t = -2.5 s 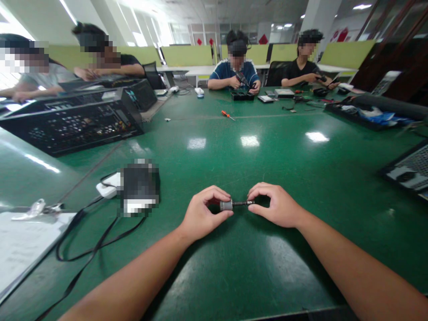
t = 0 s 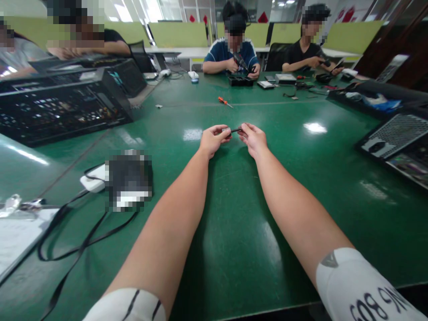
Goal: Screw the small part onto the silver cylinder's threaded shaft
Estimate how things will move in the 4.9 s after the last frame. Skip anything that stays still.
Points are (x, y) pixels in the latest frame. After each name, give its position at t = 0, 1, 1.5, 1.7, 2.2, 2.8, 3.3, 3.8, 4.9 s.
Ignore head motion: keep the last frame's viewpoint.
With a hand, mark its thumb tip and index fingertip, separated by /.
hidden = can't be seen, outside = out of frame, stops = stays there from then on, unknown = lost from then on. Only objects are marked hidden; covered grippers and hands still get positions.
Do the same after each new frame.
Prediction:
silver cylinder with dark shaft: (226, 133) (232, 219) stops
small black coil spring: (240, 130) (245, 216) (247, 217) (248, 215) (249, 215) (248, 211) (247, 215) (249, 214) (257, 214)
left hand: (231, 131)/(227, 128) (238, 228)/(236, 219) (238, 225)/(237, 218) (240, 224)/(239, 211) (236, 228)/(238, 213) (237, 222)/(232, 216) (232, 225)/(232, 218) stops
right hand: (240, 124)/(242, 124) (244, 245)/(239, 201) (247, 226)/(243, 216) (246, 221)/(244, 216) (246, 222)/(241, 217) (244, 220)/(242, 212) (244, 221)/(242, 217) (247, 221)/(246, 217) (256, 221)/(255, 217)

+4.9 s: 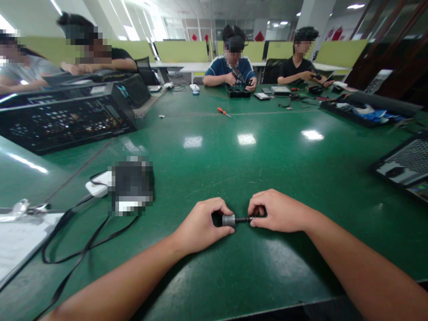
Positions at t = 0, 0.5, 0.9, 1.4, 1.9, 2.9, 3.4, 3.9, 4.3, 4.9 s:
silver cylinder with dark shaft: (232, 220) (232, 220) (230, 218) (207, 144) (218, 135) (230, 143) (237, 209) (235, 226) (237, 230) (237, 231)
small black coil spring: (254, 218) (258, 217) (263, 215) (267, 142) (248, 138) (237, 142) (248, 210) (246, 220) (248, 225) (250, 227)
left hand: (230, 229)/(229, 221) (231, 230)/(229, 221) (230, 229)/(229, 219) (211, 146)/(210, 144) (220, 138)/(217, 130) (236, 146)/(232, 138) (240, 217)/(234, 205) (238, 234)/(232, 227) (239, 239)/(235, 231) (240, 240)/(237, 231)
right hand: (253, 224)/(252, 220) (257, 225)/(255, 221) (264, 223)/(261, 219) (265, 138)/(267, 141) (248, 135)/(252, 132) (235, 141)/(238, 142) (250, 177)/(246, 172) (254, 232)/(245, 219) (248, 234)/(248, 229) (251, 237)/(248, 226)

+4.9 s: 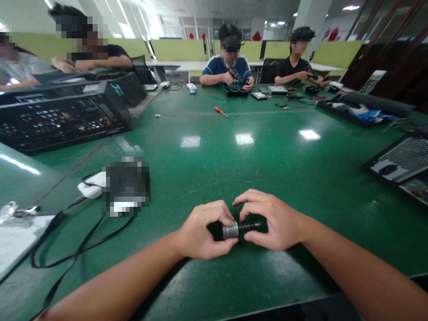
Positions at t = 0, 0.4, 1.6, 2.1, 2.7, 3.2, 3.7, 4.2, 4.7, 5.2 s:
silver cylinder with dark shaft: (233, 231) (234, 232) (234, 234) (233, 234) (232, 233) (230, 237) (202, 139) (218, 138) (223, 141) (229, 196)
small black coil spring: (246, 227) (247, 228) (250, 229) (253, 229) (258, 225) (270, 223) (260, 148) (234, 136) (229, 141) (239, 195)
left hand: (236, 240)/(232, 231) (237, 241)/(233, 231) (236, 243)/(234, 235) (236, 243)/(233, 236) (234, 241)/(232, 235) (232, 248)/(230, 238) (208, 137)/(203, 136) (220, 139)/(218, 134) (228, 143)/(225, 136) (233, 206)/(224, 195)
right hand: (248, 237)/(244, 226) (248, 235)/(246, 228) (257, 234)/(254, 230) (259, 233)/(255, 230) (263, 231)/(259, 228) (275, 229)/(272, 227) (254, 145)/(261, 143) (233, 135)/(236, 133) (229, 135)/(233, 136) (247, 169)/(248, 159)

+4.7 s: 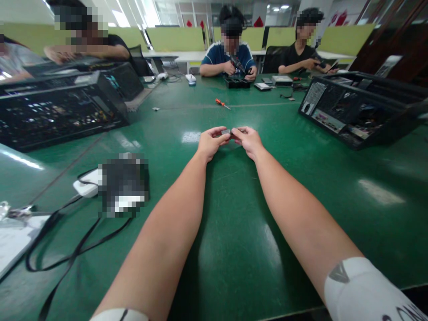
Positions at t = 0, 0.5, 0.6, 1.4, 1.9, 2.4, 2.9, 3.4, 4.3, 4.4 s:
silver cylinder with dark shaft: (225, 135) (233, 194) (232, 236) (231, 244) (232, 245) (231, 246) (231, 245) (230, 245) stops
small black coil spring: (232, 135) (244, 193) (245, 236) (244, 240) (246, 240) (247, 240) (247, 239) (250, 237) (255, 234) (256, 234)
left hand: (230, 136)/(227, 130) (238, 204)/(228, 193) (236, 243)/(227, 231) (234, 254)/(228, 245) (235, 255)/(231, 248) (234, 255)/(230, 249) (232, 254)/(229, 249) (230, 253)/(227, 248) stops
right hand: (231, 128)/(236, 130) (253, 165)/(253, 154) (253, 210)/(248, 195) (245, 255)/(241, 242) (245, 251)/(242, 244) (247, 249)/(245, 243) (249, 248)/(247, 242) (251, 248)/(249, 241) (254, 244)/(254, 239) (254, 243)/(253, 238)

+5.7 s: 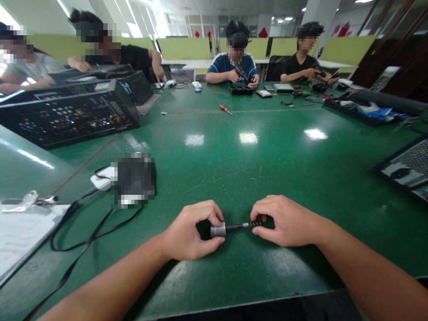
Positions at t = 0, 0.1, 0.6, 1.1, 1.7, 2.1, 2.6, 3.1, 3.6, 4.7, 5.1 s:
silver cylinder with dark shaft: (221, 230) (219, 231) (207, 147) (220, 133) (224, 137) (228, 139) (239, 181) (226, 218) (227, 219) (228, 227) (226, 227)
small black coil spring: (255, 224) (262, 227) (267, 147) (239, 132) (237, 136) (234, 139) (248, 181) (238, 217) (240, 217) (241, 224) (242, 222)
left hand: (222, 237)/(219, 231) (220, 241)/(216, 235) (215, 148)/(208, 146) (221, 130)/(220, 129) (227, 135)/(225, 132) (232, 145)/(228, 136) (244, 191)/(234, 180) (230, 229)/(222, 216) (231, 231)/(223, 218) (231, 239)/(225, 227) (230, 238)/(223, 226)
right hand: (257, 232)/(256, 228) (265, 235)/(262, 232) (264, 147)/(267, 145) (240, 130)/(241, 128) (237, 134)/(239, 131) (232, 132)/(236, 130) (256, 151)/(249, 153) (244, 230)/(240, 212) (242, 232)/(238, 219) (244, 232)/(244, 227) (246, 230)/(246, 225)

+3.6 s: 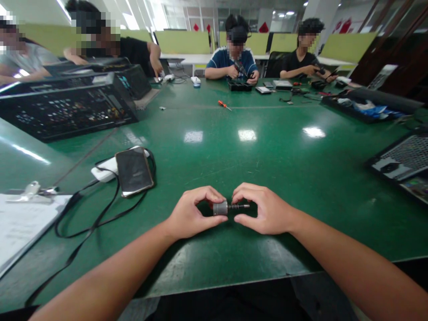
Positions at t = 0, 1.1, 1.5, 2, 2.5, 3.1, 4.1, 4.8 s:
silver cylinder with dark shaft: (223, 209) (224, 216) (222, 215) (220, 214) (220, 213) (218, 213) (208, 137) (221, 131)
small black coil spring: (235, 207) (236, 213) (237, 211) (242, 210) (245, 209) (248, 208) (252, 143) (236, 128)
left hand: (227, 219)/(219, 208) (227, 227)/(221, 216) (225, 225)/(219, 215) (224, 225)/(217, 214) (223, 224)/(216, 213) (222, 224)/(215, 213) (212, 136)/(206, 135) (224, 133)/(221, 127)
right hand: (237, 221)/(234, 209) (239, 221)/(239, 216) (240, 219)/(240, 214) (242, 217)/(242, 212) (244, 215)/(243, 211) (247, 214)/(246, 210) (250, 146)/(252, 142) (235, 127)/(238, 126)

